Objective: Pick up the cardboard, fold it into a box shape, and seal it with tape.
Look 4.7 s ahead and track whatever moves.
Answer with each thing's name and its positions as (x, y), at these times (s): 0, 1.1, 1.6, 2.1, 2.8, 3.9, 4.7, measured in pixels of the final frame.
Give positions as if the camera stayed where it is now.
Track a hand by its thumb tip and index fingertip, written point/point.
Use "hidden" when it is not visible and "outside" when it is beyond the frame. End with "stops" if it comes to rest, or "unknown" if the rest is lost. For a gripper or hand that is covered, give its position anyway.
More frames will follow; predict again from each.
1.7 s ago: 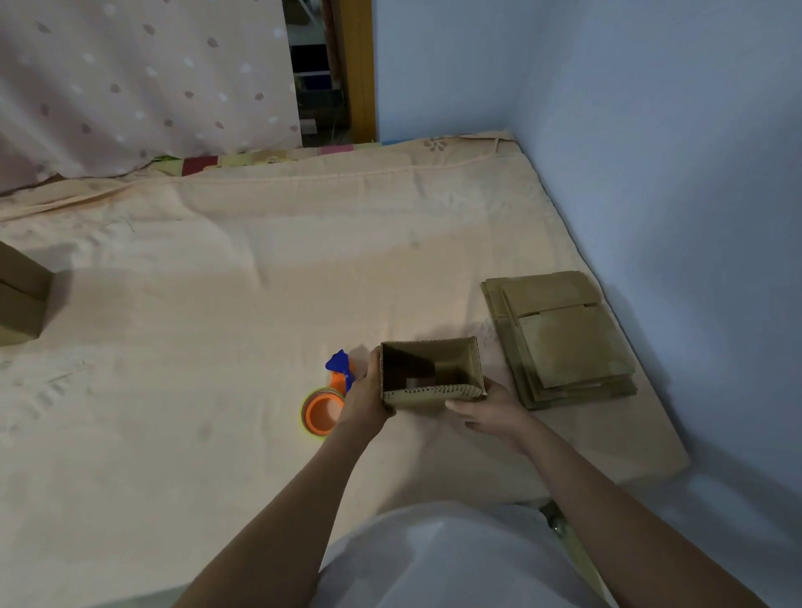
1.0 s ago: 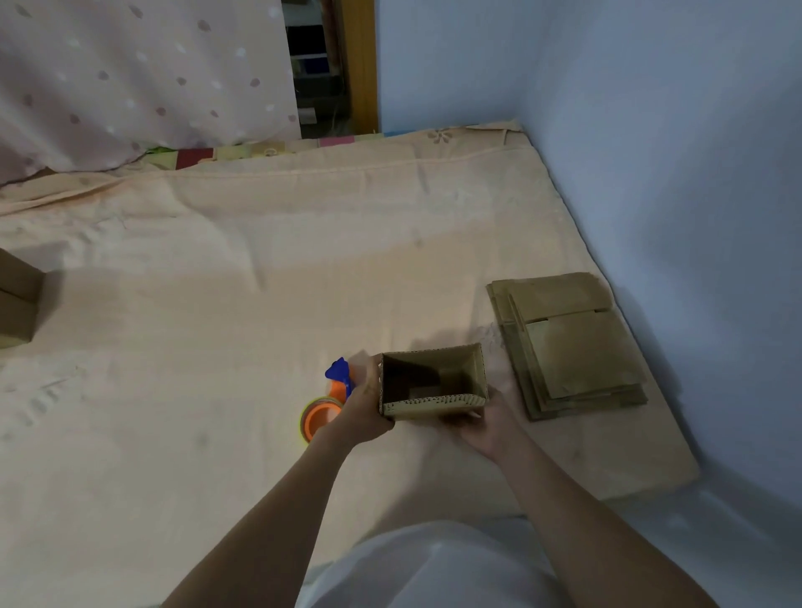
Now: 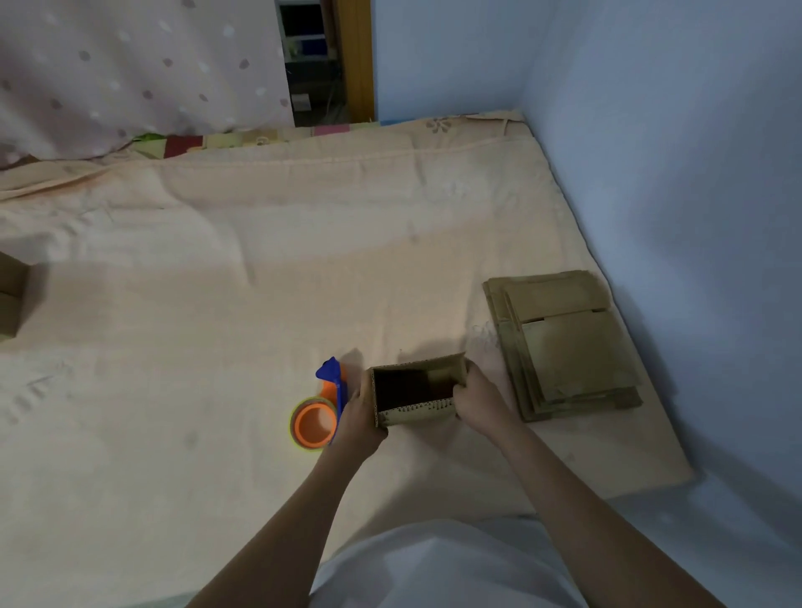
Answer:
blue and orange tape dispenser: (321, 406) (321, 406) (321, 406) (321, 406) (321, 406) (323, 401) (397, 364)
left hand: (378, 426)/(381, 394) (376, 379)/(380, 392) (373, 395)/(379, 393) (382, 406)/(373, 390) (383, 392)/(376, 390) (338, 423)/(331, 414) (387, 400)/(377, 366)
right hand: (454, 385)/(452, 363) (456, 405)/(467, 372) (444, 409)/(443, 405) (452, 399)/(464, 353) (439, 410)/(447, 377) (407, 414)/(421, 367) (406, 410)/(417, 365)

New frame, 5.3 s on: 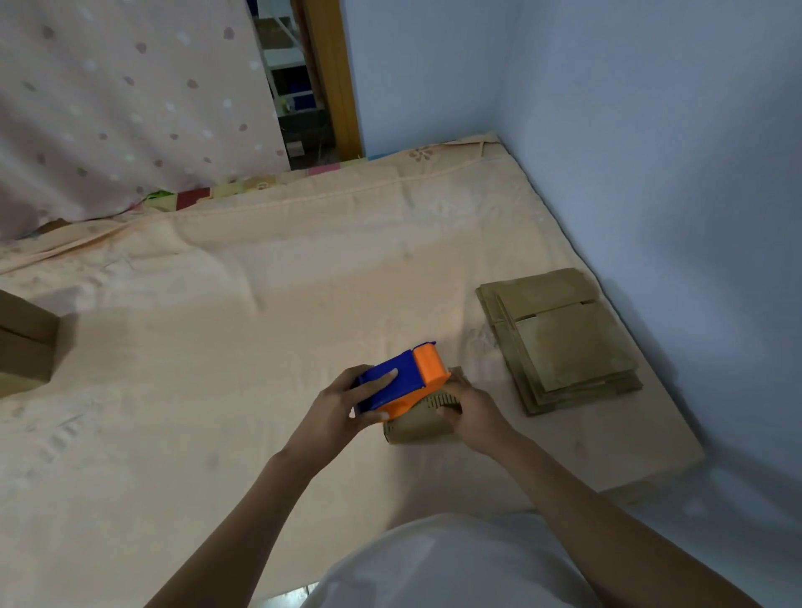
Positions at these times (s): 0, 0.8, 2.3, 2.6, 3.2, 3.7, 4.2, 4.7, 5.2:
blue and orange tape dispenser: (400, 382) (394, 378) (401, 389) (360, 395) (362, 394) (357, 386) (361, 406) stops
left hand: (387, 409)/(392, 368) (369, 413)/(376, 377) (369, 420)/(382, 385) (327, 423)/(345, 392) (334, 418)/(348, 389) (332, 410)/(342, 381) (333, 433)/(345, 401) (326, 420)/(343, 396) (317, 423)/(339, 404)
right hand: (445, 407)/(428, 380) (457, 397)/(448, 392) (453, 383)/(447, 384) (495, 380)/(488, 392) (453, 395)/(476, 369) (453, 395)/(474, 366) (456, 395)/(476, 365) (475, 382)/(469, 383) (477, 384)/(481, 403)

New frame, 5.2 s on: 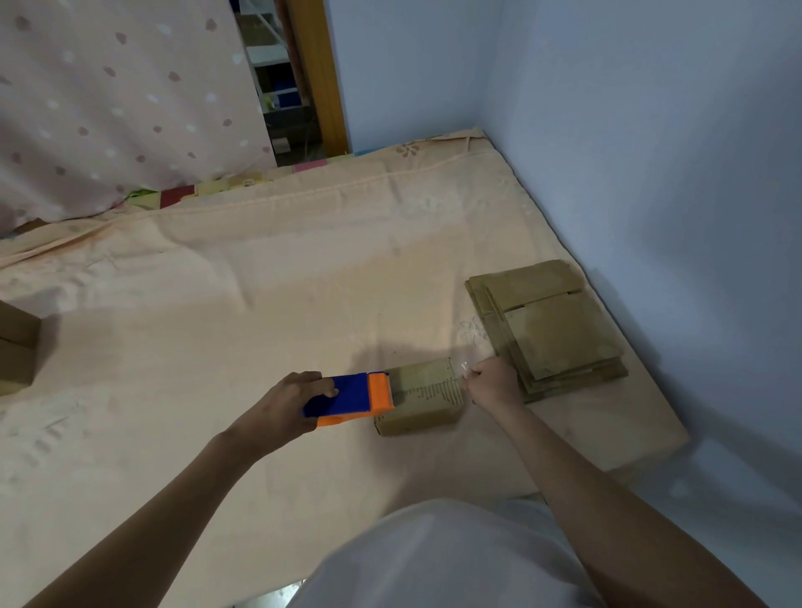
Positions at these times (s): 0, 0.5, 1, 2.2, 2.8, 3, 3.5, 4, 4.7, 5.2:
blue and orange tape dispenser: (348, 397) (349, 401) (348, 399) (331, 405) (332, 406) (328, 407) (330, 407) (319, 410) (314, 410) (325, 408)
left hand: (310, 416)/(332, 397) (311, 424)/(333, 402) (313, 421)/(334, 400) (303, 420)/(325, 397) (303, 420)/(325, 396) (301, 423)/(323, 399) (303, 423)/(323, 397) (290, 433)/(312, 408) (279, 432)/(306, 409) (302, 418)/(324, 398)
right hand: (468, 375)/(472, 392) (465, 381)/(476, 395) (457, 378)/(460, 390) (403, 406)/(406, 371) (413, 414)/(421, 381) (385, 420)/(377, 381) (388, 418)/(392, 373) stops

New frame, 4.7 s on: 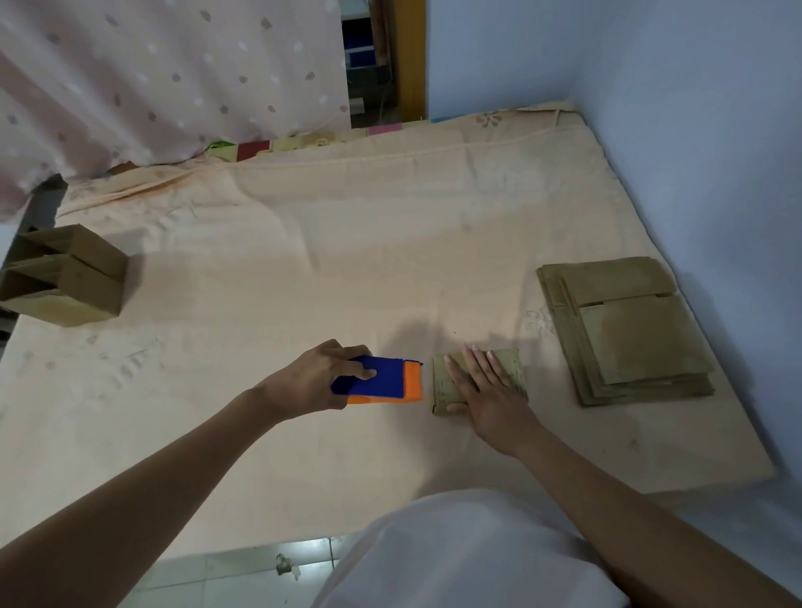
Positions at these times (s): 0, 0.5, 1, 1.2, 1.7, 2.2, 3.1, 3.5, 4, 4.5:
blue and orange tape dispenser: (378, 380) (389, 379) (397, 376) (389, 376) (381, 376) (397, 380) (365, 398) stops
left hand: (341, 395)/(369, 377) (365, 385)/(387, 370) (386, 361)/(408, 357) (368, 374)/(393, 362) (350, 386)/(373, 371) (382, 364)/(403, 363) (360, 470)/(377, 422) (443, 398)/(437, 356) (443, 380)/(431, 350) (441, 376)/(433, 367)
right hand: (450, 399)/(453, 357) (449, 397)/(453, 357) (448, 395)/(452, 358) (448, 397)/(452, 358) (450, 398)/(451, 356) (449, 396)/(452, 357) (450, 399)/(452, 357) (456, 397)/(451, 358) (456, 393)/(452, 350) (479, 392)/(462, 344)

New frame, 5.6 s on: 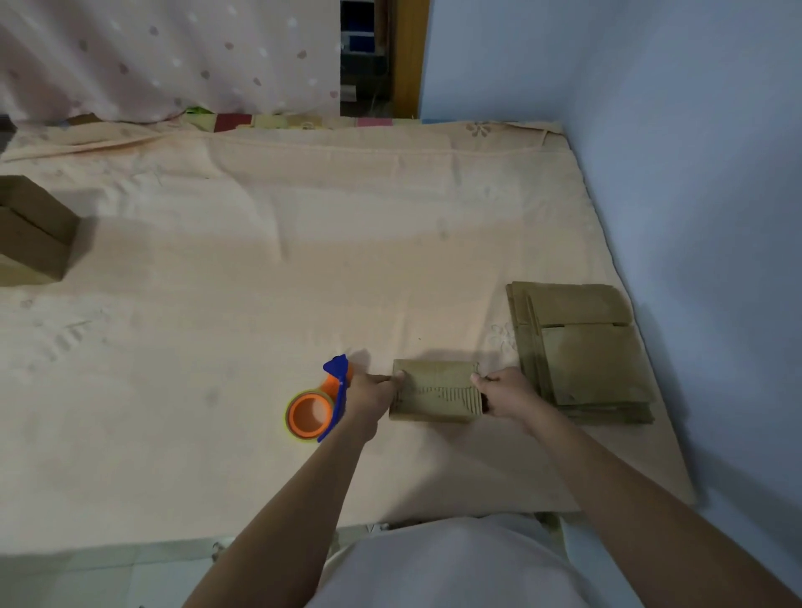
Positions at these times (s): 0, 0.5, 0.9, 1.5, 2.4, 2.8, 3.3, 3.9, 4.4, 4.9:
small brown cardboard box: (436, 390) (437, 384) (432, 354) (423, 338) (424, 340) (423, 341) (425, 339) (429, 339) (418, 337) (414, 337)
blue and orange tape dispenser: (320, 400) (320, 400) (320, 400) (320, 400) (321, 396) (344, 376) (344, 369) (347, 345) (375, 353) (379, 353)
left hand: (400, 372)/(396, 386) (402, 378)/(414, 386) (404, 345)/(403, 335) (404, 334)/(402, 332) (336, 407)/(316, 396) (327, 382)/(327, 368) (339, 394)/(334, 357) (331, 372)/(334, 331) (336, 376)/(367, 333) (347, 376)/(373, 334)
right hand: (469, 379)/(483, 402) (431, 344)/(444, 366) (459, 338)/(446, 345) (439, 328)/(441, 324) (429, 349)/(434, 341) (429, 349)/(436, 344) (429, 346)/(437, 344) (438, 342)/(446, 335) (427, 344)/(446, 336) (454, 333)/(453, 325)

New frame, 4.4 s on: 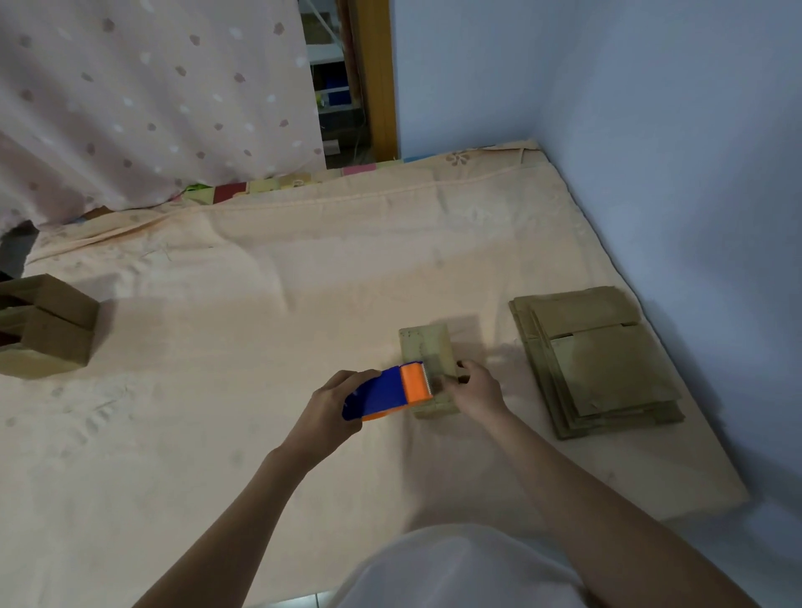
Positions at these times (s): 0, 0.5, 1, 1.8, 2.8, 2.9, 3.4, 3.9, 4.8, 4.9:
blue and orange tape dispenser: (387, 391) (392, 391) (386, 391) (360, 401) (373, 412) (373, 412) (376, 415) (367, 414) (394, 411) (399, 409)
left hand: (353, 420)/(377, 373) (364, 419)/(382, 373) (357, 419)/(375, 371) (327, 433)/(350, 380) (341, 441)/(364, 395) (342, 440)/(363, 395) (345, 440)/(364, 396) (337, 437)/(357, 396) (362, 433)/(382, 396) (366, 432)/(387, 394)
right hand: (437, 375)/(455, 363) (461, 360)/(459, 352) (431, 377)/(428, 381) (457, 381)/(452, 394) (461, 391)/(461, 411) (461, 390)/(463, 410) (459, 395)/(465, 414) (469, 403)/(468, 407) (452, 392)/(467, 396) (456, 394)/(470, 397)

